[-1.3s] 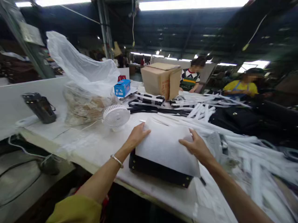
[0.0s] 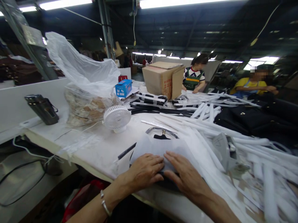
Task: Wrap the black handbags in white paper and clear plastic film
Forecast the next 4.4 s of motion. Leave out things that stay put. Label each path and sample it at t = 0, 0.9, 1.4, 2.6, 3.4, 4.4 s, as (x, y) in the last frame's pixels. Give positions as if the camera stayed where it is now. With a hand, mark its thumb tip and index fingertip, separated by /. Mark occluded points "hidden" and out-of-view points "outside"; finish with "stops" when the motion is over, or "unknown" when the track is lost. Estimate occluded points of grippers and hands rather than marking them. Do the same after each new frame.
black handbag with gold clasp: (161, 166) (163, 168) (158, 166) (153, 162) (151, 161) (157, 160)
white wrapping paper sheet: (162, 152) (162, 156) (159, 153) (157, 148) (156, 151) (159, 151)
left hand: (163, 178)/(165, 166) (161, 168)/(156, 160) (148, 151)/(148, 152) (137, 140)/(141, 141) (144, 143)/(148, 143) (149, 178)/(160, 163)
right hand: (167, 170)/(165, 154) (160, 183)/(159, 161) (159, 186)/(157, 159) (151, 182)/(157, 151) (152, 184)/(158, 154) (156, 183)/(159, 164)

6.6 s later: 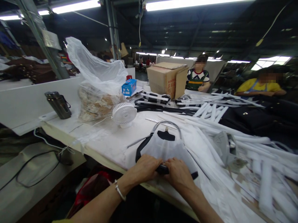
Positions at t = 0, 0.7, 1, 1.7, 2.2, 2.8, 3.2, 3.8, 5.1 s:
left hand: (158, 172)/(159, 166) (163, 181)/(164, 156) (163, 152)/(162, 153) (165, 151)/(162, 144) (159, 145)/(159, 143) (160, 141)/(157, 142) (162, 141)/(160, 143) (162, 141)/(160, 142) (165, 153)/(167, 149)
right hand: (165, 173)/(164, 171) (165, 147)/(163, 145) (162, 149)/(160, 150) (166, 156)/(164, 143) (161, 146)/(165, 145) (162, 142)/(168, 146) (165, 141)/(168, 146) (164, 142)/(168, 147) (168, 145)/(171, 145)

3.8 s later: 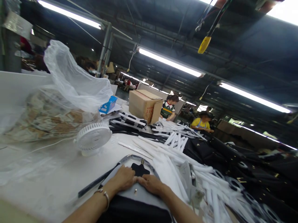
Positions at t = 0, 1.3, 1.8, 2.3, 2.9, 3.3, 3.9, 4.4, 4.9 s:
black handbag with gold clasp: (135, 198) (136, 194) (136, 195) (133, 193) (132, 203) (132, 208) (133, 208) (136, 213) (137, 216)
white wrapping paper sheet: (136, 190) (142, 194) (144, 193) (142, 192) (134, 193) (137, 195) (134, 193) (136, 197) (135, 201)
left hand: (136, 177)/(132, 178) (138, 194)/(139, 188) (142, 202)/(143, 190) (140, 202)/(143, 191) (140, 202)/(143, 194) (138, 198)/(137, 200) outside/(136, 206) (134, 222)/(137, 215) (134, 221)/(135, 217)
right hand: (138, 178)/(141, 185) (142, 182)/(145, 181) unknown

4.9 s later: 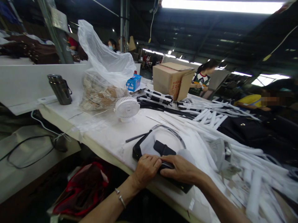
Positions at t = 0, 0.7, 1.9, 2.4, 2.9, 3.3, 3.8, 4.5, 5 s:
black handbag with gold clasp: (163, 162) (163, 164) (163, 164) (166, 165) (162, 157) (160, 156) (159, 159) (160, 162) (160, 162)
white wrapping paper sheet: (161, 152) (162, 155) (163, 153) (171, 155) (165, 153) stops
left hand: (161, 164)/(161, 163) (160, 167)/(162, 166) (160, 172)/(160, 166) (167, 149)/(167, 146) (170, 135)/(169, 134) (171, 134)/(171, 134) stops
right hand: (163, 169)/(159, 166) (165, 161)/(160, 163) (167, 159)/(159, 156) (176, 141)/(173, 139) (166, 131)/(166, 133) (172, 132)/(170, 132) (173, 132)/(172, 131) (174, 133)/(171, 134) (171, 134)/(169, 134)

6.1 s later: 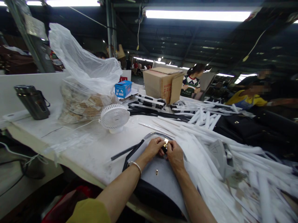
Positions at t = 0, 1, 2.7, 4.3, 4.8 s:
black handbag with gold clasp: (156, 180) (154, 178) (158, 161) hidden hidden

